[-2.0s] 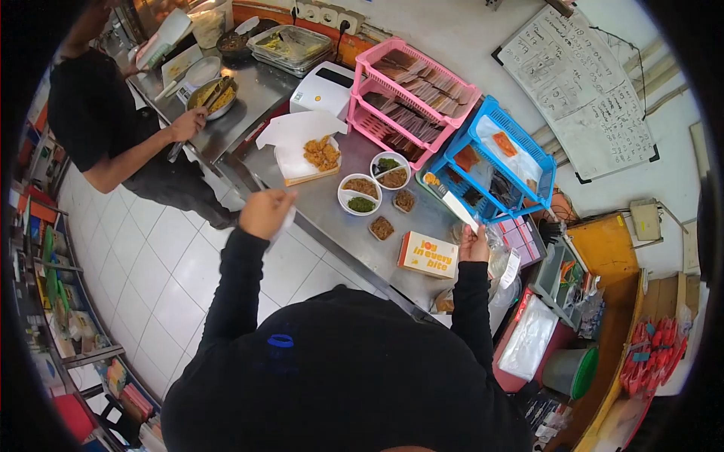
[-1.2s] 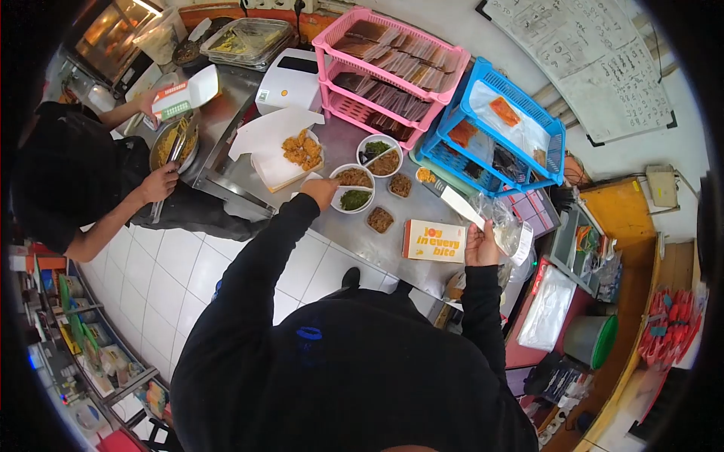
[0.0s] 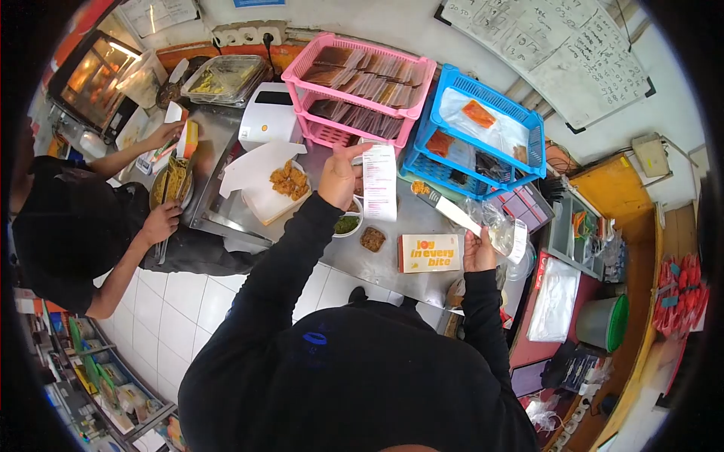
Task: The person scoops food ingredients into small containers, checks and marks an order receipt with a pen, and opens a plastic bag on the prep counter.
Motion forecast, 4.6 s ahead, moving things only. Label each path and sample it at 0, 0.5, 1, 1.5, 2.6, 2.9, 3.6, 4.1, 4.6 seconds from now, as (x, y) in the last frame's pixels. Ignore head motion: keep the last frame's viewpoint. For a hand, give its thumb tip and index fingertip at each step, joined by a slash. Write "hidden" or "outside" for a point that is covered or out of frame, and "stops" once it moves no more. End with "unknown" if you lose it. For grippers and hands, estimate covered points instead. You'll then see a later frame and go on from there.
white paper order receipt: (380, 182) (365, 180) (318, 179) (277, 212) (416, 230) (442, 246) (497, 281) (528, 302) (506, 281)
white spatula with gray tip: (448, 208) (435, 203) (423, 197) (399, 192) (583, 219) hidden hidden hidden hidden
clear and silver foil pouch of crumbs: (455, 294) (455, 294) (455, 294) (455, 294) (455, 294) (455, 294) (455, 298) (504, 286) (567, 171)
left hand: (337, 142)/(373, 148) (320, 170)/(356, 144) (260, 182)/(303, 145) (218, 227)/(258, 185) (395, 215)/(404, 207) (465, 284)/(453, 272) (480, 304)/(483, 297) (516, 299)/(523, 290) (502, 257)/(498, 246)
right hand: (488, 227)/(478, 225) (476, 220)/(468, 219) (457, 208)/(449, 207) (404, 197)/(405, 191) (584, 212)/(582, 212) (550, 197)/(572, 179) (487, 298)/(487, 296) (570, 284)/(569, 279) (599, 176)/(596, 170)

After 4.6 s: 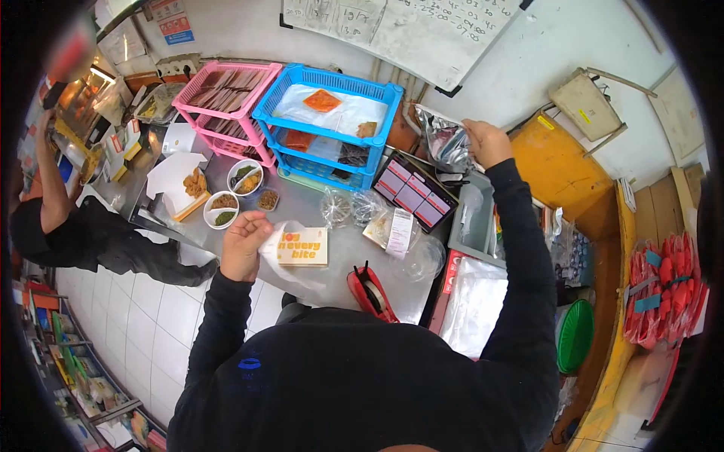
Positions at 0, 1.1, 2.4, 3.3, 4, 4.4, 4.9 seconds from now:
white paper order receipt: (283, 255) (234, 220) (140, 217) (153, 216) (148, 217) stops
left hand: (268, 227)/(264, 215) (212, 198)/(213, 182) (132, 192)/(131, 177) (137, 192)/(136, 177) (133, 193)/(132, 179) (129, 192)/(128, 177) (129, 189)/(128, 175)
right hand: (468, 131)/(466, 125) (244, 250)/(254, 224) unknown

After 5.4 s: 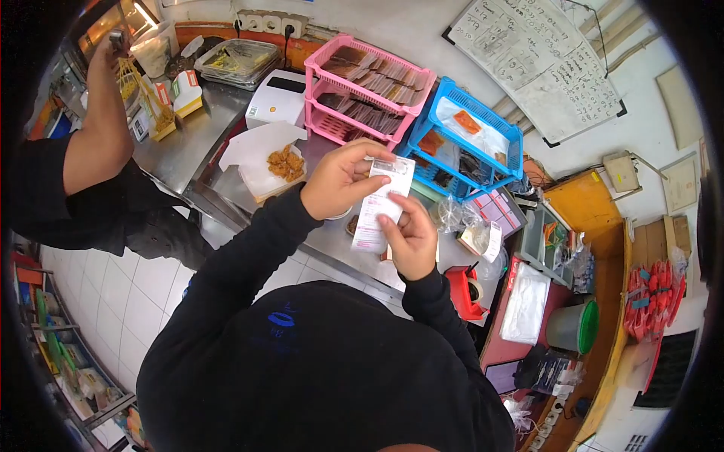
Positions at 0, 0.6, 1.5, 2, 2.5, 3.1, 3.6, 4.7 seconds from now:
white paper order receipt: (381, 205) (328, 252) (334, 237) stops
clear and silver foil pouch of crumbs: hidden hidden (530, 176) (528, 169) (525, 245) (477, 284) (475, 285) (471, 284)
left hand: (380, 176)/(387, 150) (315, 206)/(314, 199) (313, 202)/(303, 194) (420, 213)/(419, 209) (495, 263)/(496, 258) (468, 277)/(464, 279) (465, 276)/(463, 279) (463, 278)/(454, 278)
right hand: (379, 225)/(389, 195) (328, 256)/(332, 246) (493, 197)/(491, 197) (534, 171)/(535, 172) (523, 250)/(521, 254) (469, 287)/(466, 282) (471, 285)/(464, 285) (467, 280)/(465, 286)

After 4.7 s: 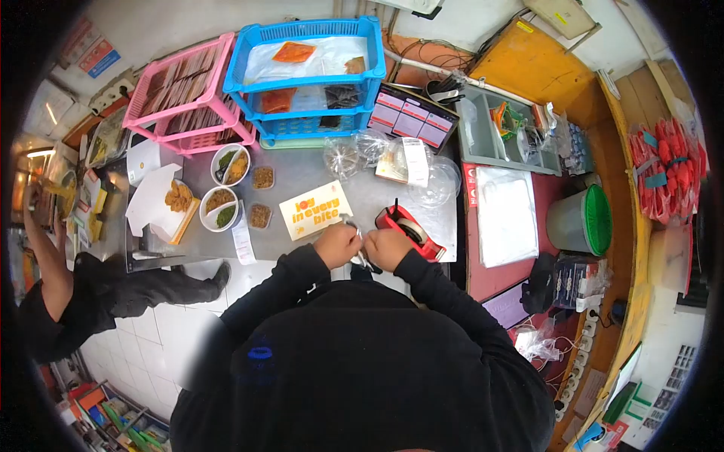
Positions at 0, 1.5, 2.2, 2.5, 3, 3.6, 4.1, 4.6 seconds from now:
white spatula with gray tip: hidden (388, 223) (385, 223) (398, 225) (361, 227) (249, 287) (232, 316) (252, 290)
clear and silver foil pouch of crumbs: (360, 249) (370, 231) (377, 220) (382, 226) (312, 244) (239, 277) (216, 302) (218, 312)
left hand: (360, 239)/(352, 241) (380, 257)/(360, 205) (389, 242)/(371, 205) (386, 253)/(369, 212) (331, 258)/(302, 229) (275, 285)/(229, 257) (256, 308)/(215, 279) (252, 317)/(216, 288)
right hand: (366, 239)/(374, 244) (416, 236)/(414, 225) (382, 223)/(385, 222) (413, 209)/(405, 219) (402, 192)/(387, 208) (276, 304)/(255, 289) (236, 324)/(237, 314) (260, 268)/(263, 276)

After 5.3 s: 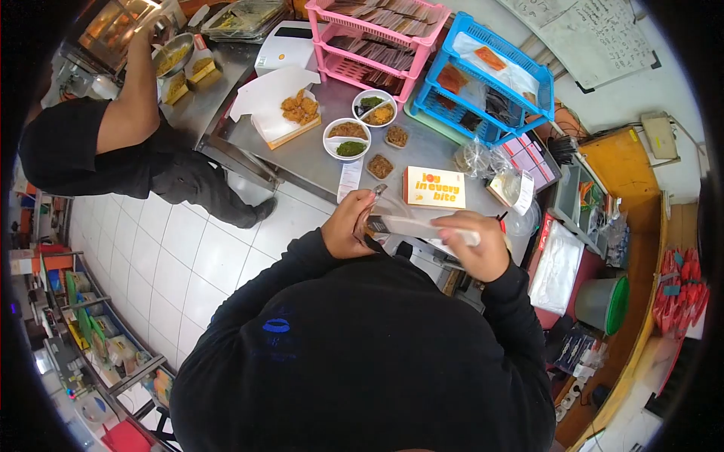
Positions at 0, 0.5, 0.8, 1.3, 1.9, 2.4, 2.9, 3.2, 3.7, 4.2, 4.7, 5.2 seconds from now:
white spatula with gray tip: (421, 228) (391, 243) (394, 236) (442, 239) (390, 220) (356, 215) (391, 224) (405, 212) (432, 169) (407, 177) (415, 173) (414, 184)
clear and silver foil pouch of crumbs: (381, 219) (384, 211) (378, 211) (370, 209) (343, 199) (351, 235) (355, 223) (357, 205) (348, 180) (311, 183) (323, 186) (340, 190)
left hand: (380, 244)/(374, 193) (384, 236)/(372, 185) (379, 233)/(366, 183) (374, 235)/(358, 184) (354, 221)/(317, 172) (365, 246)/(342, 204) (355, 244)/(350, 198) (357, 231)/(342, 177) (354, 206)/(333, 157) (324, 201)/(296, 161) (335, 206)/(307, 164) (354, 214)/(324, 162)
right hand: (442, 235)/(438, 220) (390, 259)/(395, 245) (403, 255)/(403, 237) (482, 167)/(467, 190) (448, 241)/(444, 212) (370, 246)/(364, 234) (420, 214)/(420, 212) (457, 206)/(455, 204) (480, 179)/(478, 178) (424, 186)/(428, 183) (433, 185)/(437, 183) (475, 186)/(474, 179)

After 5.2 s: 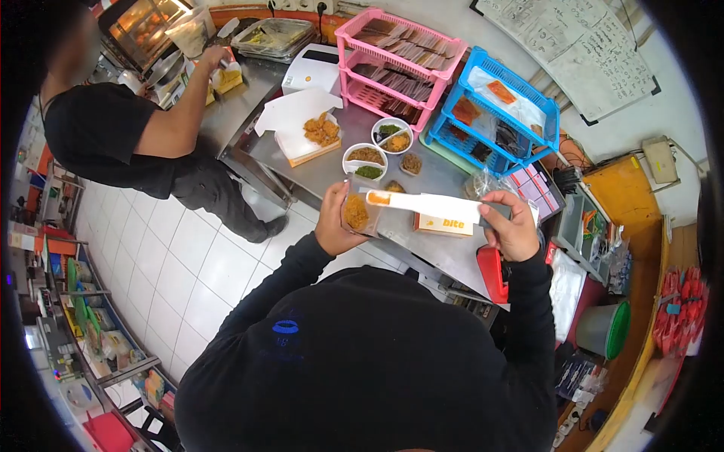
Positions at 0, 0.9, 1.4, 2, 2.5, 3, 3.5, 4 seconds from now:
white spatula with gray tip: (430, 206) (413, 240) (437, 197) (445, 168) (432, 168) (585, 204) hidden hidden
clear and silver foil pouch of crumbs: (361, 208) (375, 248) (377, 204) (352, 194) (364, 199) (423, 206) (548, 208) (599, 229)
left hand: (372, 232)/(349, 181) (376, 264)/(375, 216) (383, 216)/(377, 165) (362, 216)/(342, 171) (375, 223)/(355, 176) (427, 232)/(416, 180) (549, 228)/(547, 176) (603, 203)/(603, 201)
right hand: (483, 209)/(483, 203) (449, 225)/(447, 225) (483, 199)/(480, 200) (462, 172)/(465, 172) (443, 189)/(444, 186) (588, 227)/(592, 226) (584, 173)/(589, 154) (612, 220)/(610, 211)

